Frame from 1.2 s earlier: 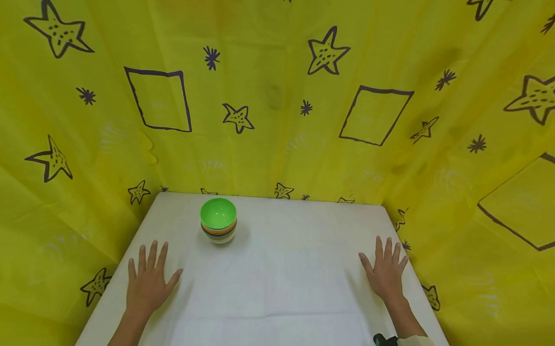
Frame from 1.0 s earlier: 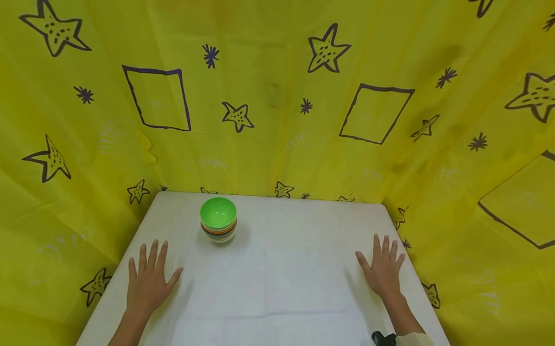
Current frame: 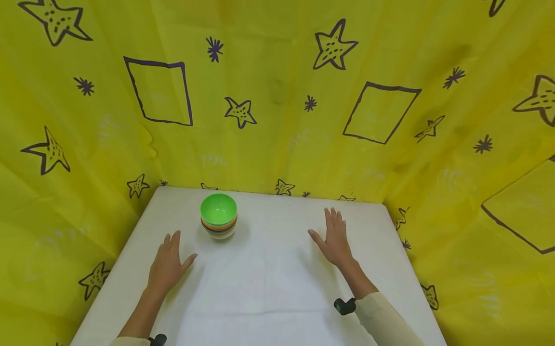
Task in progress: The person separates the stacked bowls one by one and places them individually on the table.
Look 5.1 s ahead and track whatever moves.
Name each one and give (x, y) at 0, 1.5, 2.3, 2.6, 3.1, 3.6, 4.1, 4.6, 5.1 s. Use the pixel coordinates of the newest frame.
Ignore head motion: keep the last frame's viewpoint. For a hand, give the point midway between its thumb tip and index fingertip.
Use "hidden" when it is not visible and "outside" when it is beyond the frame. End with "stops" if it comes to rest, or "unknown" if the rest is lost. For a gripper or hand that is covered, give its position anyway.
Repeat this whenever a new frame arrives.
green bowl: (219, 210) (219, 210) (219, 210) (218, 209) (217, 209) (218, 209) (218, 206) (227, 194) (255, 198)
left hand: (188, 246) (210, 232) (217, 230) stops
right hand: (322, 221) (250, 205) (232, 206) (229, 210) (223, 213) (224, 214) (224, 211) (233, 197) (260, 201)

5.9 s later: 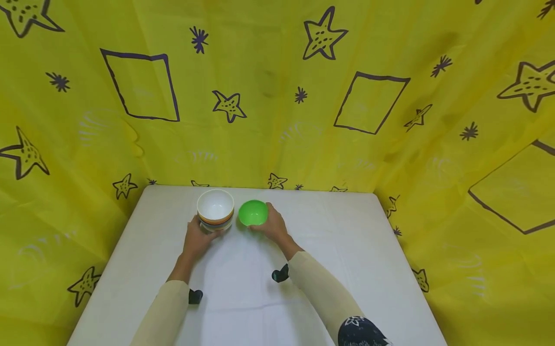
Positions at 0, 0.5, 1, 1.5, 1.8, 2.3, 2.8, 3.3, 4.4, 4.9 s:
white bowl: (215, 205) (215, 205) (215, 205) (215, 205) (214, 206) (213, 206) (216, 200) (235, 196) (285, 206) (286, 216)
right hand: (259, 217) (259, 219) (254, 203) (221, 209) (219, 210) (219, 209) (221, 203) (239, 198) (290, 207) (291, 217)

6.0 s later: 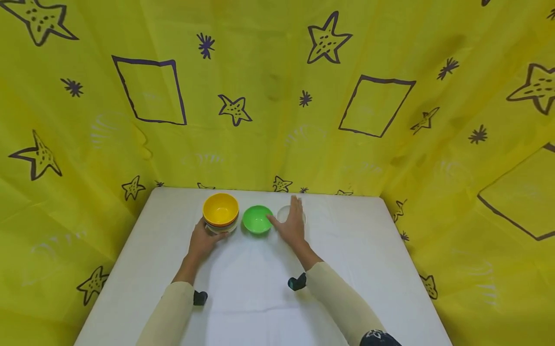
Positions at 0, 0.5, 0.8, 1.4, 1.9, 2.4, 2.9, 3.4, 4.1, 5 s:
yellow bowl: (220, 209) (220, 209) (219, 209) (218, 209) (218, 206) (226, 200) (244, 197) (278, 192) (311, 198) (322, 217)
right hand: (285, 206) (240, 205) (233, 208) (226, 211) (225, 210) (233, 202) (250, 200) (283, 195) (317, 201) (329, 221)

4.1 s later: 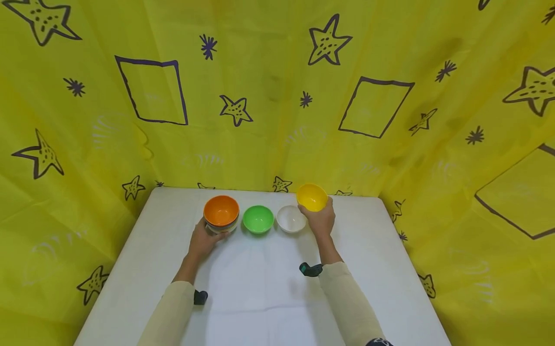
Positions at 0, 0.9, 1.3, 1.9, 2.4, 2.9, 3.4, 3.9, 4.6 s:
yellow bowl: (311, 198) (322, 216) stops
orange bowl: (221, 210) (221, 210) (221, 210) (221, 210) (221, 210) (221, 208) (221, 206) (223, 203) (223, 240)
right hand: (317, 201) (328, 221) (328, 221) (306, 197) (234, 206) (227, 212) (228, 211) (228, 207) (229, 242)

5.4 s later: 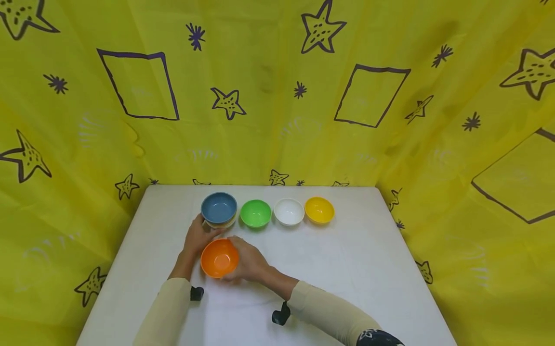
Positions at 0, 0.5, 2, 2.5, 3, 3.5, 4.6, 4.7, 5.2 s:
blue bowl: (219, 208) (219, 208) (217, 207) (217, 207) (216, 206) (226, 209) (254, 246) (255, 248) (254, 251)
right hand: (227, 259) (228, 261) (225, 209) (225, 208) (225, 207) (234, 210) (261, 246) (262, 248) (262, 251)

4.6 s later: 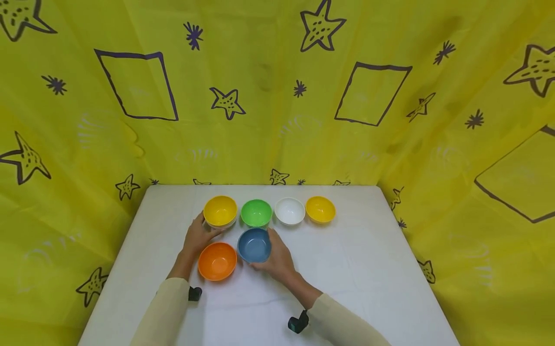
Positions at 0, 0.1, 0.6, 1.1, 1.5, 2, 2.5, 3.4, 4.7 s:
yellow bowl: (220, 210) (220, 210) (220, 210) (220, 210) (220, 210) (217, 211) (217, 211) (220, 208) (254, 211)
right hand: (261, 246) (263, 248) (262, 251) (253, 222) (233, 205) (227, 210) (226, 213) (227, 211) (259, 212)

